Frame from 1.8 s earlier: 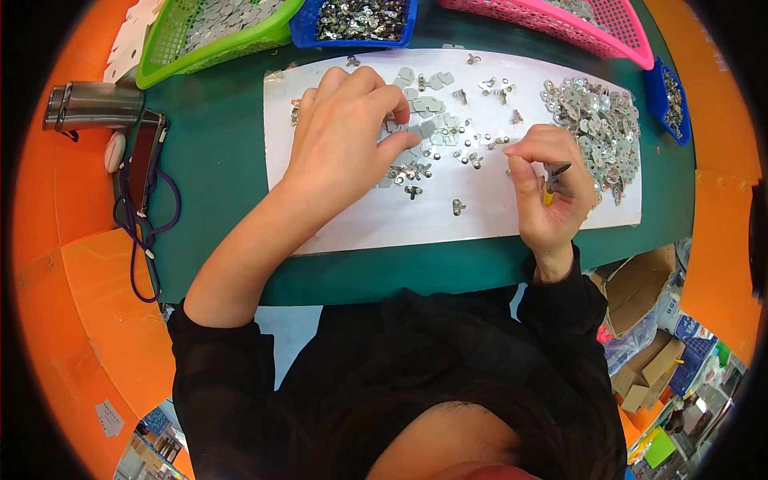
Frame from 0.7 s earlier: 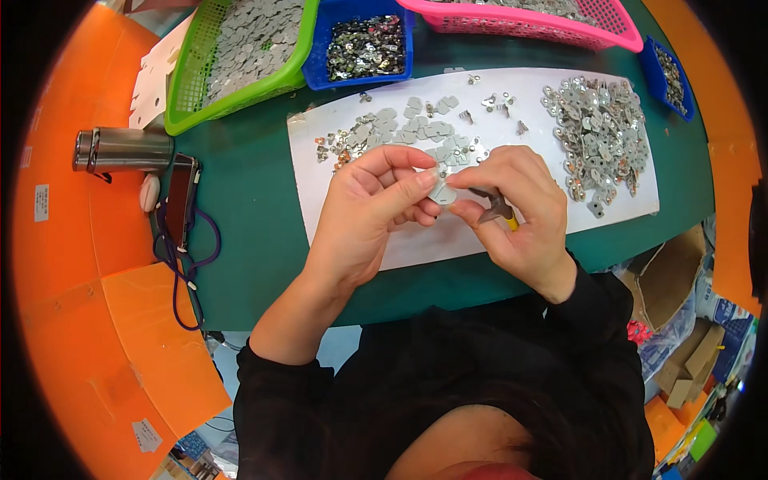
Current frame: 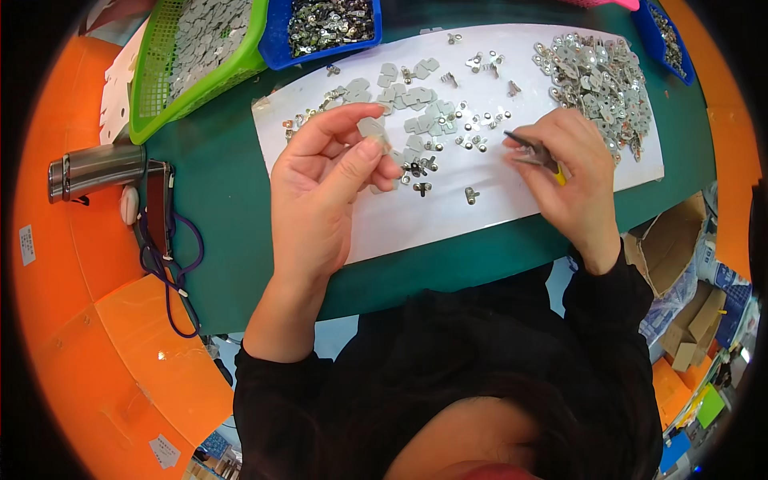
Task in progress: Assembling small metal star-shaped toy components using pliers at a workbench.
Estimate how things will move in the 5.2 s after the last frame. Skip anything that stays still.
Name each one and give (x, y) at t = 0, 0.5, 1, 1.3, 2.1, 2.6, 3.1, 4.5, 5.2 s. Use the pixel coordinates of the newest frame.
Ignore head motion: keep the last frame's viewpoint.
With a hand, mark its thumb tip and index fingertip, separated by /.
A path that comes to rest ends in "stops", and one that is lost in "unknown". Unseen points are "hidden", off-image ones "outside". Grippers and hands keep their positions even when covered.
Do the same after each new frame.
yellow-handled needle-nose pliers: (542, 157) (521, 212) (523, 175) (528, 189) (521, 199) (500, 178) (497, 180) (495, 162) (487, 184)
small flat grey plate: (373, 132) (417, 165) (447, 193) (443, 192) (446, 189) (439, 183) (442, 184) (415, 180) (429, 213)
small shiny metal contact clip: hidden (470, 187) (452, 180) (445, 182) (447, 183) (440, 176) (441, 176) hidden hidden
left hand: (370, 142)/(369, 113) (406, 167)/(409, 139) (439, 199)/(431, 151) (440, 198)/(442, 162) (429, 187)/(440, 159) (424, 182)/(426, 166) (429, 183)/(424, 166) (380, 170)/(389, 207) (402, 185)/(404, 231)
right hand: (517, 157)/(521, 141) (486, 194)/(486, 181) (463, 184)/(460, 172) (465, 204)/(461, 192) (459, 194)/(463, 173) (474, 195)/(480, 152) (468, 196)/(471, 152) (468, 191)/(494, 153) (476, 203)/(501, 146)

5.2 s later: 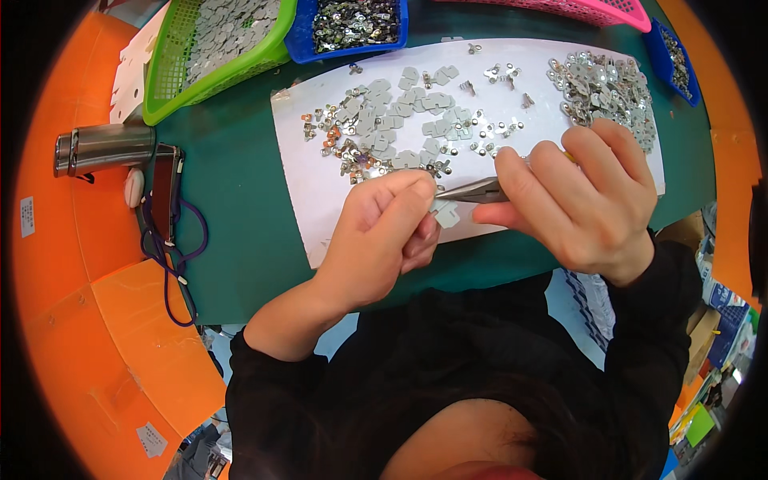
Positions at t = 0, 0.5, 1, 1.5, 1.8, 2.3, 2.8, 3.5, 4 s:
yellow-handled needle-nose pliers: (500, 188) (504, 189) (509, 193) (509, 197) (515, 201) (512, 197) (512, 197) (501, 201) (486, 265)
small flat grey plate: (443, 212) (449, 207) (453, 211) (453, 215) (460, 223) (461, 220) (460, 222) (452, 218) hidden
left hand: (419, 184)/(418, 229) (434, 196)/(423, 207) (438, 205)/(433, 210) (437, 209)/(433, 214) (441, 216)/(440, 222) (437, 216)/(438, 220) (443, 213)/(436, 222) (435, 205)/(430, 221) (448, 300)/(427, 293)
right hand: (489, 205)/(516, 153) (498, 210)/(512, 183) (503, 214)/(521, 187) (504, 217)/(522, 190) (513, 222)/(530, 192) (516, 219)/(536, 189) (517, 221)/(540, 189) (505, 221)/(527, 191) (497, 288)/(521, 256)

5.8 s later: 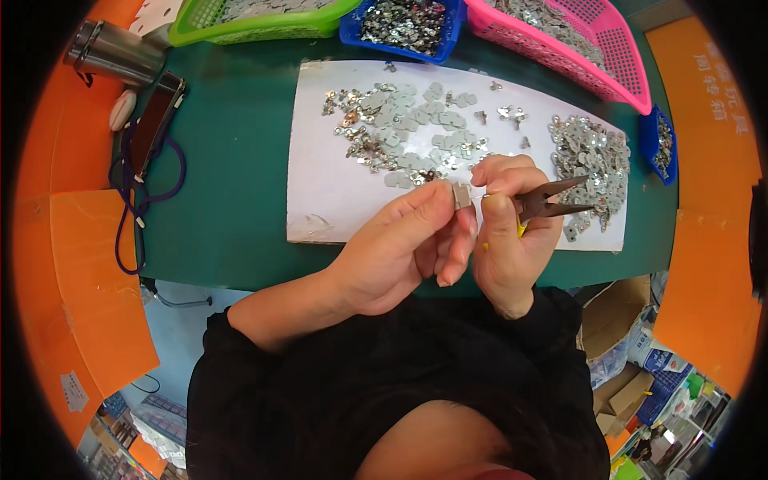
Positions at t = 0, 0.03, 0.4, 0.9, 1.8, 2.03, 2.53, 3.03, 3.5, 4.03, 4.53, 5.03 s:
yellow-handled needle-nose pliers: (530, 205) (533, 205) (520, 205) (485, 249) (491, 220) (478, 218) (469, 223) (470, 244) (474, 234) (461, 229) (515, 243) (591, 202)
small flat grey plate: (461, 196) (465, 198) (467, 205) (430, 215) (466, 212) (443, 217) (420, 222) (421, 223) (413, 206) (417, 206) (449, 231) hidden
small shiny metal contact clip: hidden hidden hidden (436, 208) hidden hidden hidden (430, 228) (425, 213) (429, 214) (456, 235) hidden
left hand: (435, 180)/(458, 228) (439, 181)/(462, 231) (445, 191)/(461, 234) (424, 212)/(428, 195) (441, 215)/(443, 202) (428, 221)/(431, 201) (417, 221)/(423, 207) (419, 222)/(422, 220) (414, 207)/(413, 212) (418, 210)/(416, 214) (439, 229)/(441, 230) (468, 236)/(483, 218)
right hand: (476, 200)/(488, 192) (480, 199)/(491, 193) (473, 200)/(478, 195) (450, 235)/(446, 188) (481, 206)/(472, 166) (485, 208)/(466, 167) (477, 223)/(459, 182) (464, 237)/(464, 280) (464, 238)/(469, 232) (445, 240)/(459, 237) (468, 239)/(481, 228) (583, 199)/(588, 184)

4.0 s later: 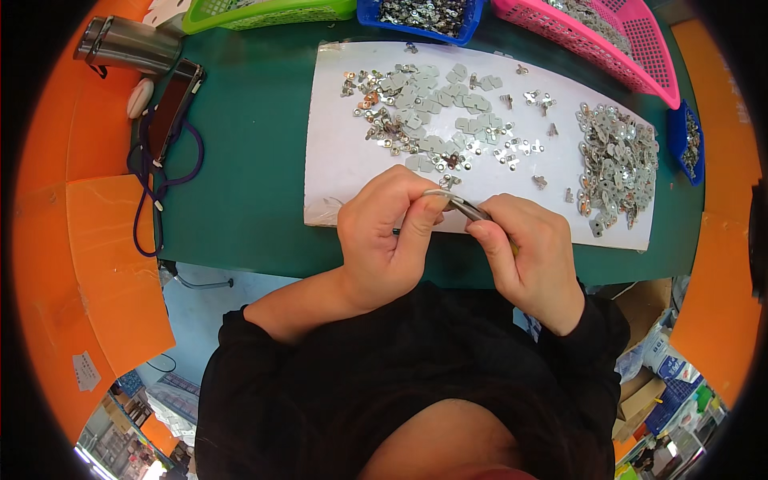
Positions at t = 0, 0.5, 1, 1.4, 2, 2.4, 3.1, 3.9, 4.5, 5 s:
yellow-handled needle-nose pliers: (484, 220) (540, 237) (618, 197) (686, 217) (662, 205) (666, 210) (687, 223) stops
small flat grey plate: (438, 193) (472, 221) hidden hidden hidden hidden hidden hidden hidden hidden
small shiny metal contact clip: (450, 202) (478, 225) hidden hidden hidden hidden hidden hidden hidden hidden
large heap of assembled grey and metal pieces: (618, 162) (618, 162) (618, 162) (618, 162) (618, 162) (618, 162) (605, 168) (608, 136) (638, 146) (646, 51)
left hand: (439, 197)/(437, 202) (461, 218)/(463, 220) (491, 226)/(507, 208) (510, 222)/(551, 182) (544, 193)/(570, 176) (524, 181)/(549, 175) (588, 207)/(628, 130) (624, 132)/(626, 104) (655, 131)/(658, 123) (664, 29)/(662, 27)
right hand: (467, 230)/(481, 228) (491, 230)/(505, 219) (611, 194)/(617, 178) (677, 202)/(677, 197) (658, 200)/(666, 199) (665, 204)/(671, 203) (625, 139)/(625, 112) (630, 115)/(610, 106) (661, 133)/(647, 113) (663, 34)/(652, 22)

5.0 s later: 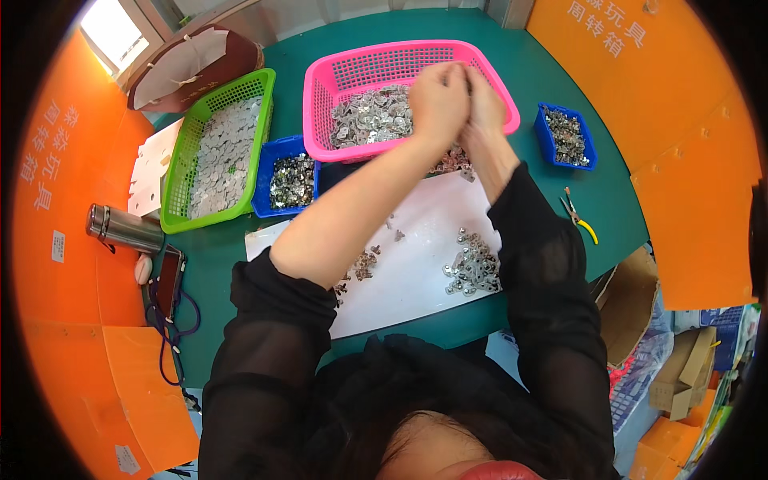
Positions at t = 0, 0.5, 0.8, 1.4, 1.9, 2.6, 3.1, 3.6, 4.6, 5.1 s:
large heap of assembled grey and metal pieces: (463, 98) (412, 111) hidden hidden hidden hidden hidden hidden hidden hidden
small handful of assembled grey and metal pieces: (473, 264) (473, 264) (473, 264) (473, 264) (473, 264) (473, 264) (457, 274) (445, 247) (421, 86) hidden
left hand: (457, 68)/(461, 64) (407, 74)/(408, 77) (410, 119)/(412, 85) (422, 169)/(425, 145) (445, 160)/(446, 146) (420, 134)/(431, 121) (436, 172)/(449, 154) (445, 173)/(441, 162) (448, 167)/(431, 162) (458, 160)/(437, 160)
right hand: (470, 67)/(456, 65) (438, 74)/(420, 76) (482, 153)/(475, 151) (457, 166)/(450, 145) (460, 158)/(453, 141) (446, 159)/(437, 141) (447, 309)/(431, 257) (429, 268)/(431, 260) (395, 66)/(411, 70) (463, 99)/(465, 108)

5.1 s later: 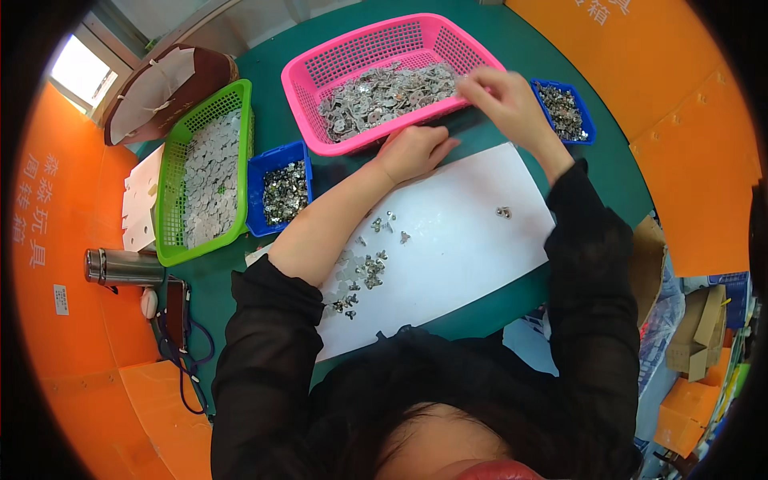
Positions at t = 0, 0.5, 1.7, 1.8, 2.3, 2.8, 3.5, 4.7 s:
left hand: (460, 147)/(439, 149) (415, 39)/(401, 54) (604, 364)/(589, 355) (605, 380)/(592, 369) (550, 415)/(538, 402) (531, 471)/(541, 460) (362, 330)/(360, 319) (382, 325)/(387, 315)
right hand: (462, 85)/(464, 93) (498, 219)/(495, 213) (576, 53)/(574, 52) (594, 60)/(590, 58) (546, 85)/(550, 81) (547, 81)/(555, 81) (548, 84)/(551, 81) (516, 86)/(525, 93)

